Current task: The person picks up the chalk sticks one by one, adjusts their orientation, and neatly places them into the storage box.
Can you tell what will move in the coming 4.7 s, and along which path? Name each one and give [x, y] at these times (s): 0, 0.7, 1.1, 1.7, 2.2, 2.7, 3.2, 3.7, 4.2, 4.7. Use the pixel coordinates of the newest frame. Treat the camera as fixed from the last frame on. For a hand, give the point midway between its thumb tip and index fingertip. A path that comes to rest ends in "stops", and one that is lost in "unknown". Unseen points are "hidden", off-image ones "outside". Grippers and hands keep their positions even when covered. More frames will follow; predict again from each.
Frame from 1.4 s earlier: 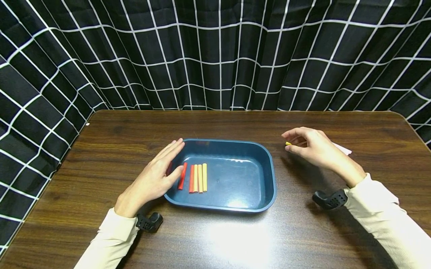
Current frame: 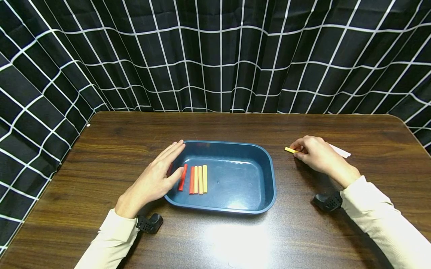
yellow chalk stick: [298, 153] [296, 153] [294, 155] [290, 153] [283, 154] [269, 157] [253, 162] [240, 166] [228, 170] [218, 173]
right hand: [294, 150] [292, 149] [291, 149] [288, 147] [282, 147] [270, 150] [256, 155] [244, 157] [234, 161] [224, 163]

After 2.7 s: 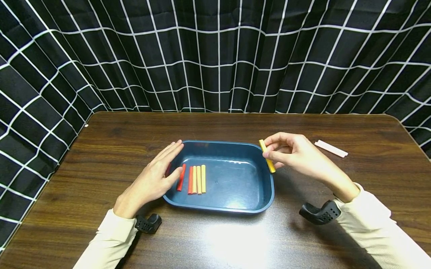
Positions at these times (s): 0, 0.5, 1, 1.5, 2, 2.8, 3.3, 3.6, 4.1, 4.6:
yellow chalk stick: [267, 156] [251, 162] [238, 166] [227, 169] [217, 172] [212, 175] [212, 177] [208, 179] stops
right hand: [268, 149] [254, 155] [242, 157] [232, 160] [222, 163] [219, 165] [219, 166] [219, 166] [223, 163] [229, 163]

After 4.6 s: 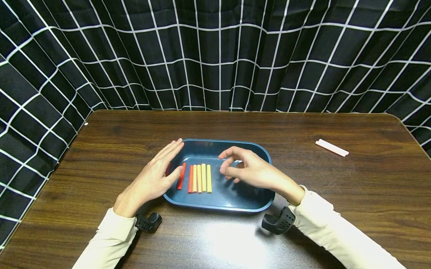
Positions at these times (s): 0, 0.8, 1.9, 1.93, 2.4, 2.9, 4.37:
right hand: [230, 162] [248, 157] [284, 143] [285, 143] [302, 142] [312, 139] [323, 143]

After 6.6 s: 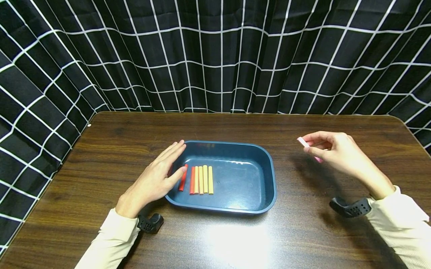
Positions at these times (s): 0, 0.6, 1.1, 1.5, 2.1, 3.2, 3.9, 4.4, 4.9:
pink chalk stick: [310, 149] [299, 152] [288, 154] [275, 159] [260, 163] [234, 170] [223, 172] [220, 176] [216, 181]
right hand: [305, 144] [295, 146] [286, 147] [275, 151] [262, 154] [239, 162] [229, 164] [228, 167] [227, 167]

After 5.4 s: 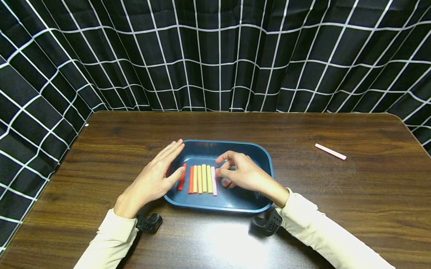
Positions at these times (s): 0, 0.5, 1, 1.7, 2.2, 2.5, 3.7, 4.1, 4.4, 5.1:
pink chalk stick: [331, 152] [331, 152] [331, 152] [331, 152] [331, 152] [331, 152] [331, 152] [328, 151] [327, 151] [317, 154]
right hand: [226, 164] [231, 161] [244, 157] [276, 145] [296, 143] [301, 144] [320, 146] [321, 147] [320, 145] [312, 146]

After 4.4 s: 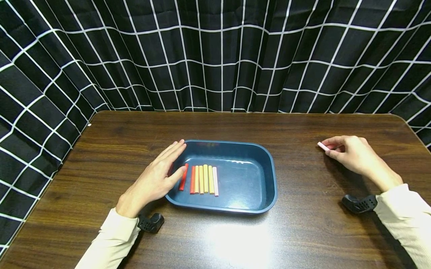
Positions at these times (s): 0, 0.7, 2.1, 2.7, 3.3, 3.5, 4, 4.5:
pink chalk stick: [330, 152] [320, 155] [262, 164] [240, 167] [226, 170] [223, 172] [224, 175] [224, 179]
right hand: [323, 146] [314, 147] [264, 154] [244, 155] [233, 160] [230, 161] stops

